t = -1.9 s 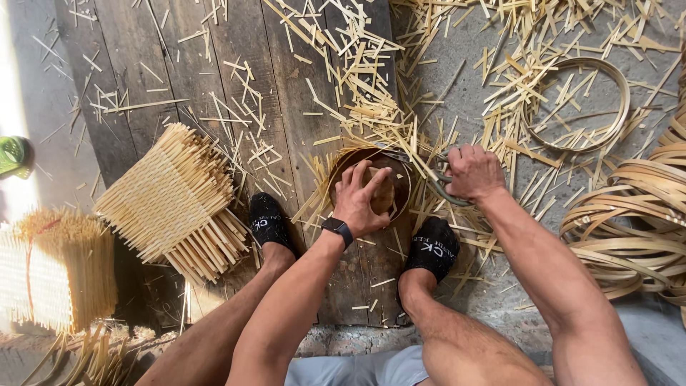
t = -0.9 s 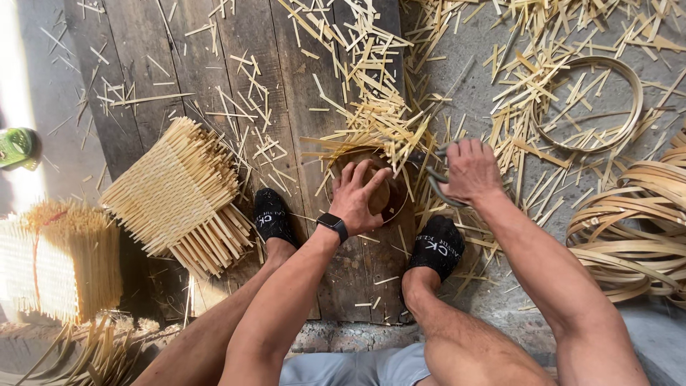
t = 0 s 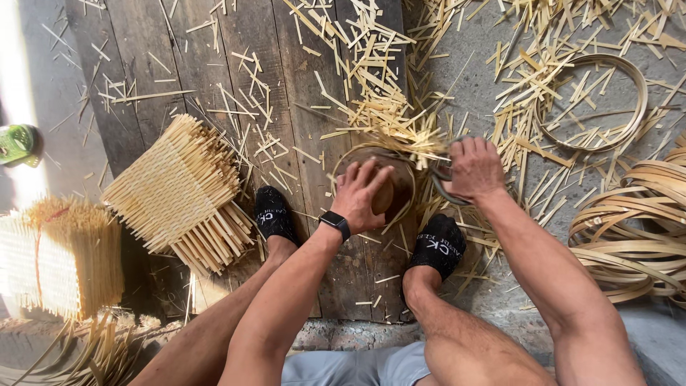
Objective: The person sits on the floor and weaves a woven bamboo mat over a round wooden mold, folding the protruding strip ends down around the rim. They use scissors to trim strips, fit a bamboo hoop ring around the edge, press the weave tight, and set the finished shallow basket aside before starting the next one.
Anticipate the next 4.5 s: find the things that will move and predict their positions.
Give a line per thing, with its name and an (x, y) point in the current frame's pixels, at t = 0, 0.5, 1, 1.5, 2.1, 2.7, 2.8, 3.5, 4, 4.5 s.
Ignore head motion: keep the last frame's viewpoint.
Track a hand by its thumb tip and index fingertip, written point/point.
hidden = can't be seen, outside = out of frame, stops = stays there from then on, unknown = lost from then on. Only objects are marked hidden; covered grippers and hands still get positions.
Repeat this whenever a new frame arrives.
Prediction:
large metal scissors: (437, 172) (435, 176) (482, 137) stops
round wooden mold: (376, 188) (381, 192) (379, 196) (387, 203) (380, 198) (381, 186) (380, 188) (392, 192) (403, 178) (460, 194)
shallow woven bamboo basket: (372, 186) (376, 191) (377, 193) (387, 201) (381, 198) (382, 190) (381, 189) (373, 177) (393, 154) (335, 180)
left hand: (381, 220)/(390, 168) (383, 227)/(406, 187) (385, 171)/(363, 137) (400, 177)/(385, 158) (350, 183)/(345, 176) (339, 181)/(344, 180) (355, 211)/(347, 205) (364, 208)/(359, 185) (374, 168)/(378, 155) (308, 194)/(311, 194)
right hand: (443, 163)/(461, 156) (438, 178)/(463, 165) (482, 176)/(509, 152) (415, 190)/(420, 190) (417, 201)/(419, 197) (419, 203)/(415, 198) (415, 211)/(413, 210) (402, 206)/(419, 178) (406, 193)/(403, 179) (485, 200)/(462, 182)

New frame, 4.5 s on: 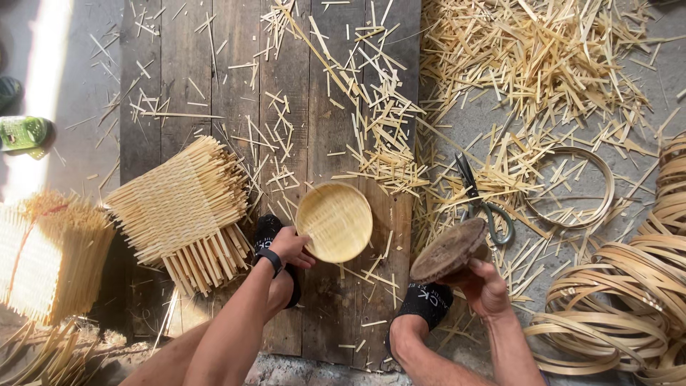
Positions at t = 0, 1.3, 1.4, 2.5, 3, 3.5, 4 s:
round wooden mold: (450, 253) (373, 204) (374, 204) hidden hidden hidden hidden
woven bamboo mat: (177, 199) (176, 191) (178, 189) (365, 201) (371, 208) (366, 213) (361, 216)
left hand: (307, 232)/(308, 232) (226, 203)/(226, 197) (218, 192)/(221, 188) (412, 237)/(408, 230) (372, 258)/(384, 214) (363, 261)/(379, 224) (358, 266)/(376, 225)
right hand: (472, 262)/(453, 242) (398, 224)/(394, 222) (397, 226)/(393, 226) (417, 219)/(414, 215) (415, 226)/(415, 219) (417, 230)/(417, 227) (545, 233)/(547, 229)

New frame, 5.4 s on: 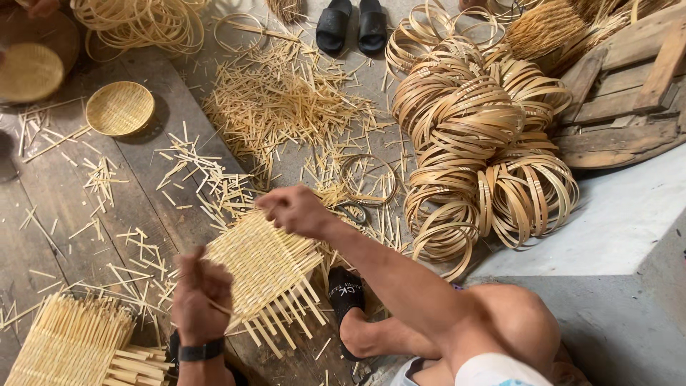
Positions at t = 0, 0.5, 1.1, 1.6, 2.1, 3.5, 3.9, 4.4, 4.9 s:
woven bamboo mat: (257, 266) (257, 266) (257, 266) (257, 266) (257, 266) (257, 266) (257, 248) (260, 246) (262, 245)
bamboo hoop ring: (289, 290) (255, 261) (247, 257) (252, 253) (251, 267) (255, 269) (257, 263) stops
left hand: (180, 256)/(206, 255) (204, 244)/(204, 267) (200, 251)/(211, 263) (226, 271)/(220, 267) (220, 283)/(211, 280) (224, 281)/(220, 282) (238, 242)/(240, 237) (240, 242)/(241, 237) (244, 241)/(244, 236)
right hand: (258, 209)/(258, 218) (274, 206)/(270, 223) (279, 217)/(281, 227) (286, 232)/(286, 227) (280, 239)/(279, 239) (280, 245)/(284, 244) (258, 318)/(241, 285) (256, 307)/(242, 280) (256, 298)/(243, 275)

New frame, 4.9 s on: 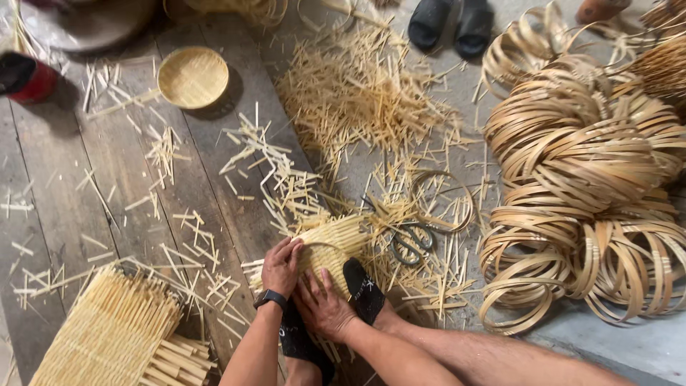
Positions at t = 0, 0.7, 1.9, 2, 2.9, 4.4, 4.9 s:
large metal scissors: (401, 234) (401, 234) (401, 234) (401, 234) (401, 234) (379, 257) (371, 247)
left hand: (298, 247)/(298, 240) (299, 241)/(298, 235) (303, 233)/(300, 244) (306, 232)/(299, 247) (321, 263)/(301, 260) (343, 276)/(306, 254) (341, 290)/(316, 253)
right hand: (304, 312)/(295, 286) (311, 309)/(296, 286) (312, 323)/(301, 277) (314, 324)/(300, 281) (429, 245)/(434, 234) (384, 257)/(396, 255) (382, 242)/(390, 239)

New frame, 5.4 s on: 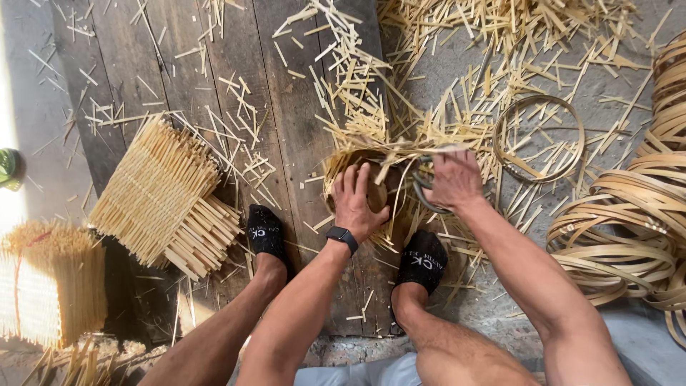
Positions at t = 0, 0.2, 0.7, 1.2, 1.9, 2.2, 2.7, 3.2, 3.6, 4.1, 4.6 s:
large metal scissors: (422, 177) (428, 175) (426, 173) (420, 177) (419, 174) (425, 177) (421, 176) (419, 177) (416, 176) (426, 176) (484, 229)
woven bamboo mat: (364, 180) (362, 185) (360, 187) (361, 189) (361, 193) (356, 194) (356, 196) (353, 196) (353, 196) (355, 198) (356, 190)
left hand: (386, 208)/(362, 164) (376, 218)/(370, 169) (379, 219)/(356, 167) (373, 213)/(356, 168) (360, 224)/(374, 180) (360, 224)/(367, 177) (373, 219)/(355, 171) (373, 225)/(367, 176) (371, 223)/(371, 182) (366, 230)/(381, 197) (376, 192)/(348, 166)
right hand: (428, 174)/(448, 169) (446, 170)/(452, 171) (449, 170)/(456, 173) (446, 175)/(449, 176) (435, 173)/(444, 170) (437, 170)/(445, 169) (431, 173)/(444, 177) (444, 169)/(449, 177) (440, 172)/(446, 177) (443, 172)/(452, 178) (487, 244)/(499, 234)

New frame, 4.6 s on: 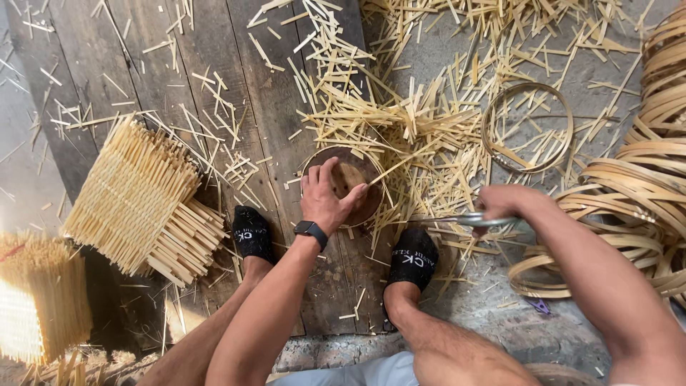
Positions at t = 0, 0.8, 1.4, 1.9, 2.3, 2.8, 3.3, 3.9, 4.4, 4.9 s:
large metal scissors: (474, 220) (447, 121) stops
round wooden mold: (345, 186) (356, 200) (357, 203) (354, 194) (353, 195) (358, 191) (359, 192) (371, 194) (398, 192) (431, 186)
woven bamboo mat: (343, 186) (356, 198) (357, 201) (355, 194) (353, 195) (358, 191) (359, 192) (352, 184) (303, 185) (247, 47)
left hand: (363, 187)/(334, 160) (365, 165)/(358, 156) (367, 164)/(359, 157) (317, 173)/(314, 173) (319, 183)/(313, 181) (339, 211)/(342, 213) (345, 222)/(341, 215) (352, 208)/(340, 184) (255, 185)/(270, 179) (248, 128)/(258, 127)
right hand: (477, 234)/(488, 223) (389, 209)/(392, 207) (387, 194)/(390, 193) (388, 202)/(390, 197) (390, 199)/(391, 195) (393, 204)/(392, 203) (391, 211)/(393, 205) (363, 205)/(390, 177) (420, 200)/(405, 171) (456, 191)/(431, 185)

